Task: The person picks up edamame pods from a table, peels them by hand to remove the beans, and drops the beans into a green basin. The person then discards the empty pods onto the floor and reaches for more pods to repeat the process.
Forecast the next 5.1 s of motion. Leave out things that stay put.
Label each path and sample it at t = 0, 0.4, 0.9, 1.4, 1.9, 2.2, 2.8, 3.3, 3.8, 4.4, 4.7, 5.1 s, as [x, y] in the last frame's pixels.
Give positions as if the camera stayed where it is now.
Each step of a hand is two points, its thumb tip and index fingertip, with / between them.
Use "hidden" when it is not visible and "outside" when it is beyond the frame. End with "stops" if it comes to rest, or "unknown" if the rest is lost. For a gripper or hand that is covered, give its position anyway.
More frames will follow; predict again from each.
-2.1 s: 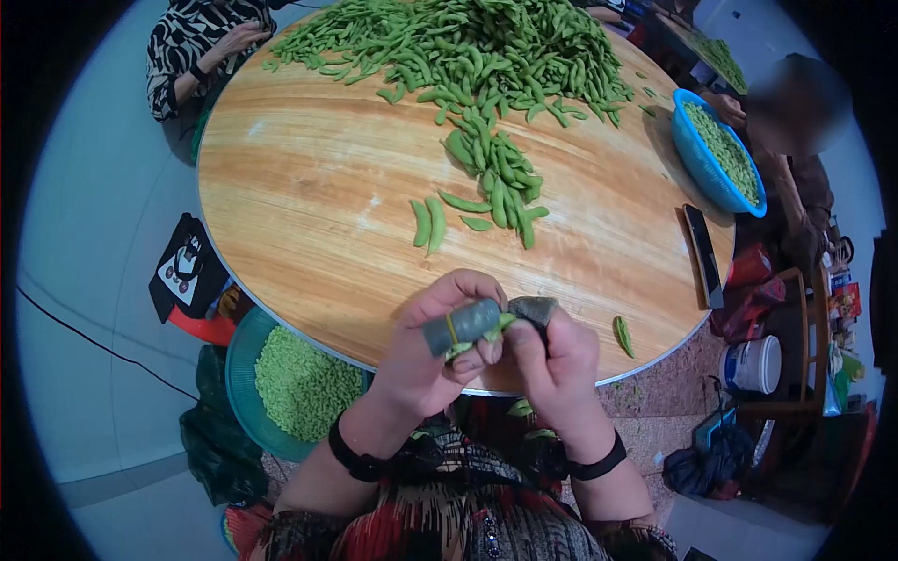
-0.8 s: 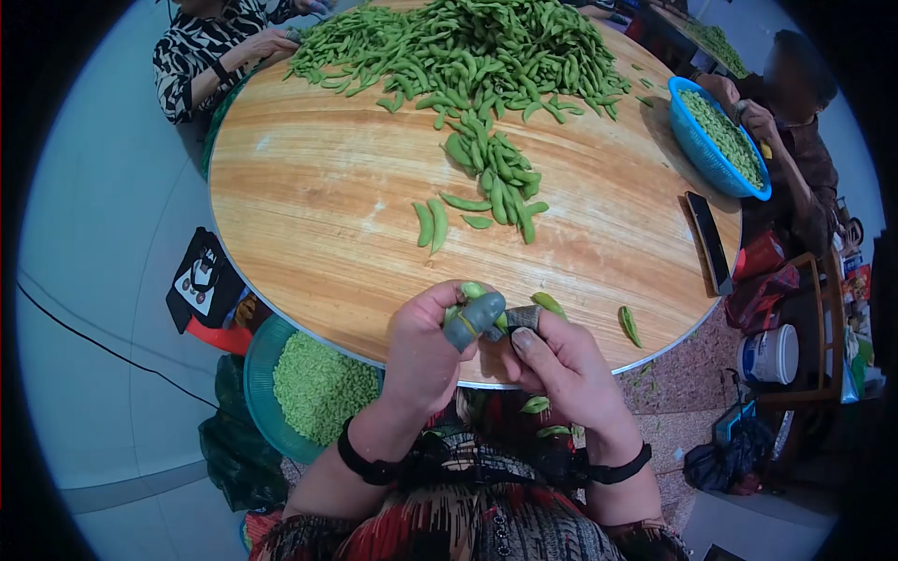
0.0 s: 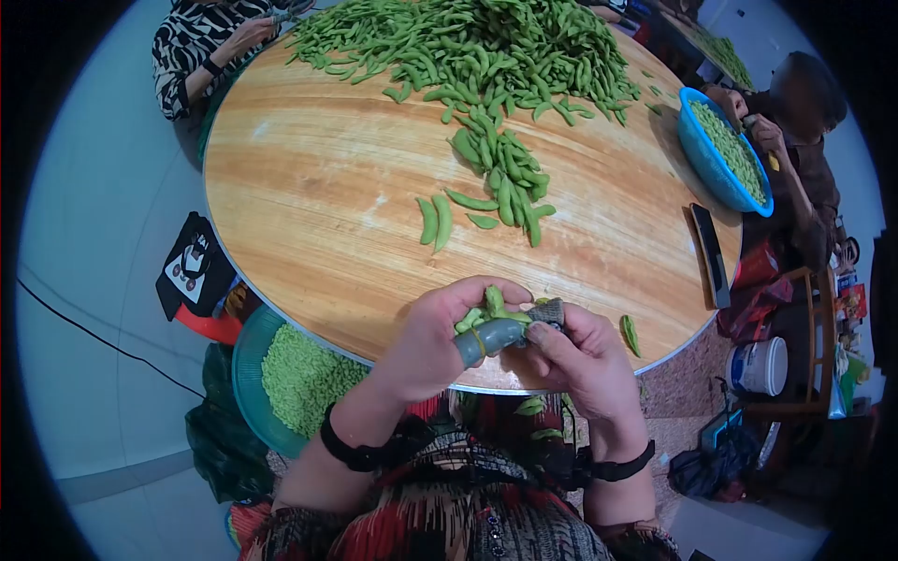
green edamame pod: [495, 303] [514, 329] hidden hidden hidden hidden hidden hidden hidden hidden hidden hidden
long light green edamame pod: [443, 222] [443, 222] [443, 222] [472, 234] [500, 297] [507, 307] [501, 286] [484, 260] [490, 285] [498, 315] [508, 296] [499, 281]
left hand: [512, 331]/[516, 293] [486, 314]/[502, 287] [230, 310]/[235, 291] [314, 319]/[327, 293] [492, 291]/[497, 282] [502, 304]/[497, 291] [527, 303]/[525, 300] [482, 281]/[491, 242] [488, 318]/[477, 237] [492, 310]/[497, 255] [535, 308]/[536, 276] [515, 300]/[515, 287]
right hand: [533, 327]/[532, 347] [534, 334]/[548, 343] [501, 307]/[507, 299] [499, 250]/[507, 239] [533, 327]/[521, 354] [546, 326]/[529, 349] [531, 314]/[523, 333] [496, 299]/[505, 300] [501, 290]/[518, 285] [508, 300]/[527, 292] [546, 275]/[533, 283] [548, 313]/[541, 334]

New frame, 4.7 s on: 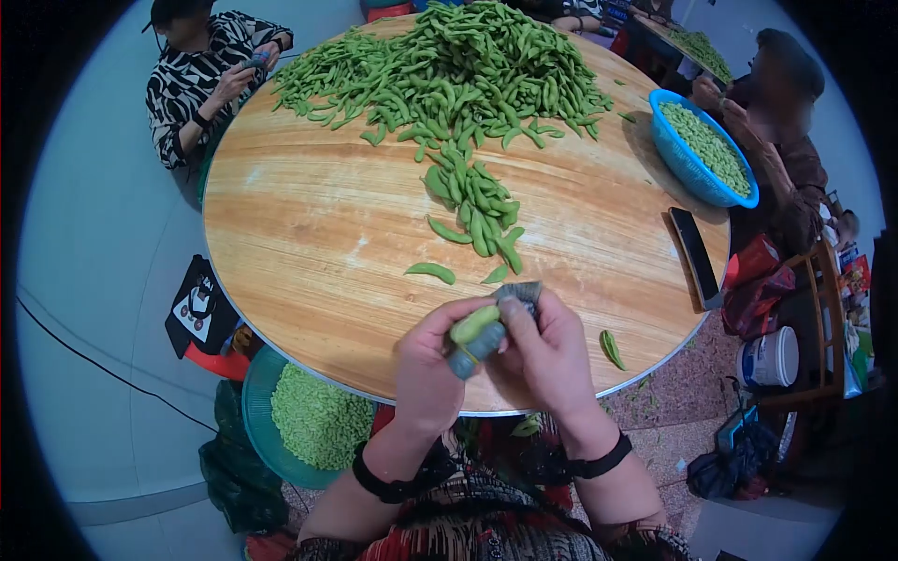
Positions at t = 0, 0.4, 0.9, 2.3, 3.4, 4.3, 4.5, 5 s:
long light green edamame pod: [474, 324] [469, 310] [453, 307] hidden hidden hidden hidden hidden
curved green edamame pod: [432, 269] [432, 269] [432, 269] [486, 323] [521, 340] [532, 328] [528, 349] [524, 343]
short green edamame pod: [497, 275] [497, 275] [497, 275] [497, 275] [497, 275] [497, 275] [497, 275] [492, 298]
handful of shelled green beans: hidden hidden hidden hidden [473, 340] [493, 341] [459, 335] [435, 322]
left hand: [498, 333]/[498, 303] [481, 327]/[482, 314] [463, 336]/[462, 313] [493, 318]/[495, 318] [505, 351]/[508, 273] [516, 347]/[517, 330] [489, 332]/[490, 308] [458, 316]/[459, 289]
right hand: [507, 301]/[498, 309] [512, 336]/[508, 357] [488, 326]/[491, 349] [512, 326]/[511, 352] [522, 307]/[514, 298] [535, 308]/[536, 299] [544, 322]/[539, 303] [509, 283]/[519, 275]

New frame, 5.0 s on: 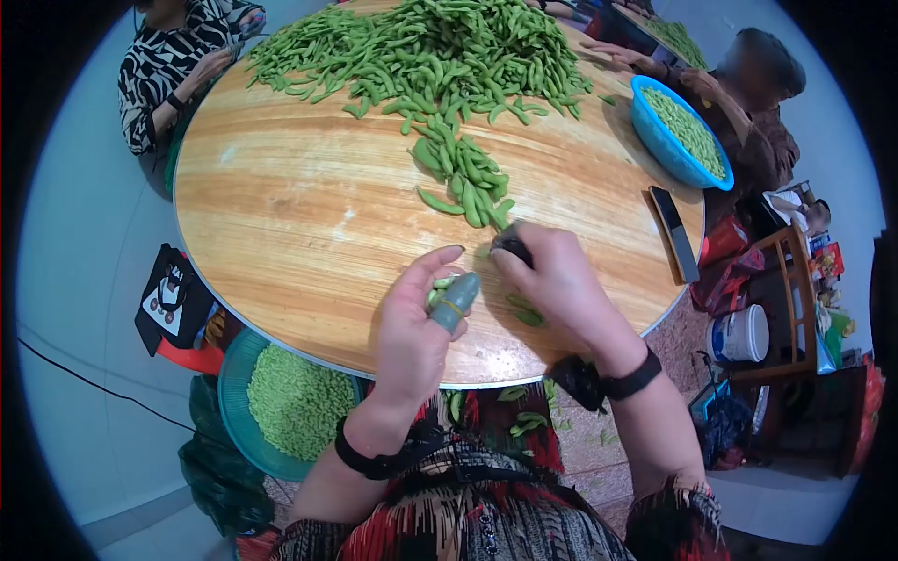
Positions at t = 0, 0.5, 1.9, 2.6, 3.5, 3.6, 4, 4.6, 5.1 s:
short green edamame pod: [490, 267] [487, 293] hidden hidden hidden hidden hidden hidden hidden
slender green edamame pod: [498, 219] [498, 219] [489, 255] [505, 295] [478, 278] [478, 273] [525, 309] [525, 309] hidden
green edamame pod: [505, 206] [505, 206] [505, 206] [505, 206] [505, 206] [505, 206] [502, 216] [516, 274] [493, 285]
left hand: [463, 284]/[461, 257] [469, 292]/[472, 280] [427, 287]/[441, 282] [474, 302]/[493, 276] [487, 295]/[496, 285] [482, 288]/[490, 268] [471, 286]/[491, 253] [482, 303]/[487, 270] [486, 302]/[486, 273]
right hand: [507, 252]/[516, 244] [516, 311]/[518, 341] [519, 272]/[534, 266] [533, 308]/[525, 322] [503, 295]/[501, 313] [504, 287]/[502, 308] [528, 225]/[522, 206] [529, 276]/[524, 285] [527, 308]/[528, 337]

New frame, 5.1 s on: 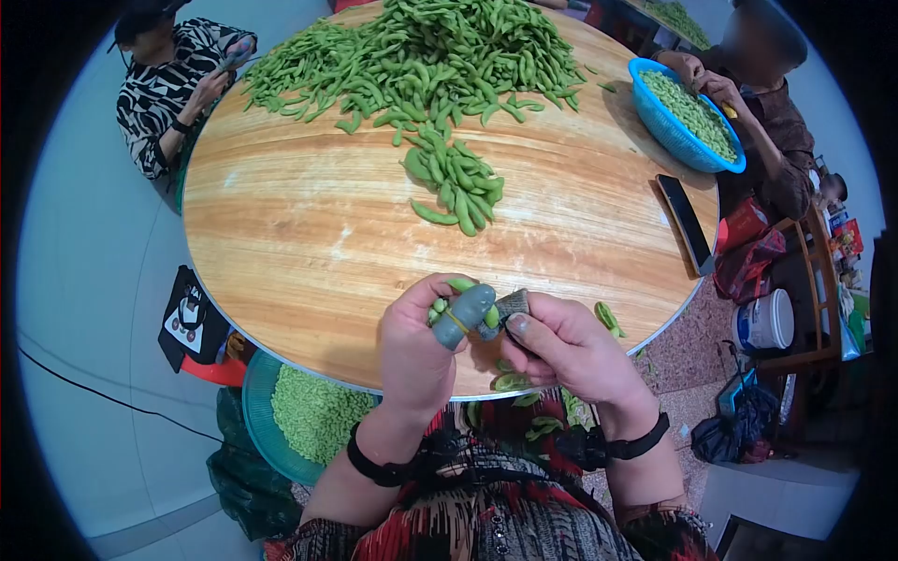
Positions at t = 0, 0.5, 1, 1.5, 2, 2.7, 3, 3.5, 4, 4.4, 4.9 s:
green edamame pod: [478, 299] [488, 285] [503, 301] [513, 335] [493, 297] [472, 347] stops
long curved edamame pod: [434, 215] [434, 215] [434, 215] [434, 215] [434, 215] [426, 213] [446, 241] [481, 314] [462, 293] [465, 291] [443, 277]
handful of shelled green beans: [438, 309] [459, 308] [469, 321] [460, 314] [467, 359] hidden hidden hidden hidden hidden hidden
left hand: [474, 316]/[472, 286] [489, 298]/[488, 275] [495, 321]/[493, 259] [478, 319]/[487, 302] [467, 326]/[484, 315] [268, 404]/[269, 388] [313, 368]/[309, 331] [473, 304]/[481, 298] [488, 302]/[479, 294] [456, 285]/[463, 271] [432, 281]/[440, 257]
right hand: [513, 322]/[515, 351] [515, 302]/[516, 327] [514, 306]/[512, 301] [512, 313]/[513, 310] [481, 334]/[492, 329] [439, 229]/[451, 219] [464, 254]/[475, 253] [508, 321]/[510, 349] [499, 316]/[506, 320] [485, 289]/[491, 310] [442, 301]/[457, 298]

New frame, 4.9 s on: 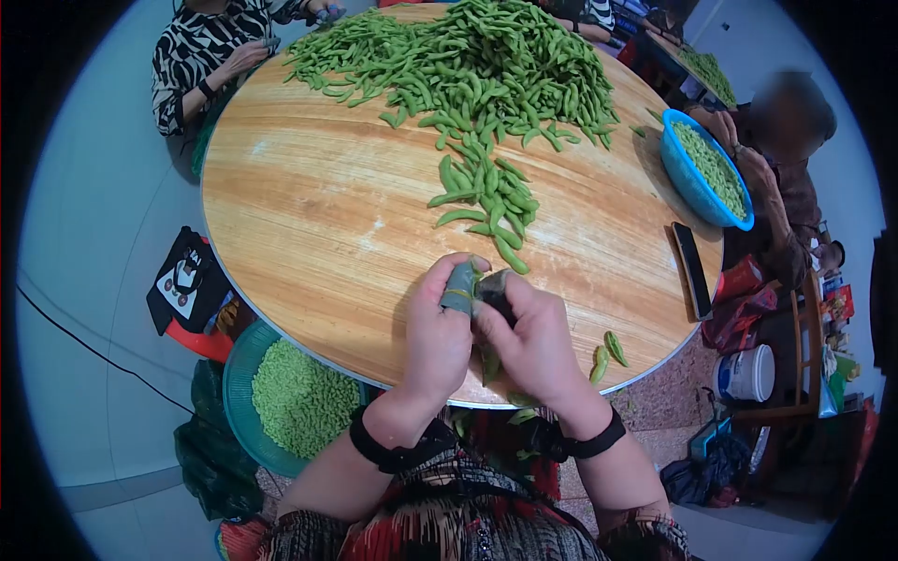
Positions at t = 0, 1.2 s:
right hand: [477, 308]/[492, 307] [531, 288]/[534, 283]

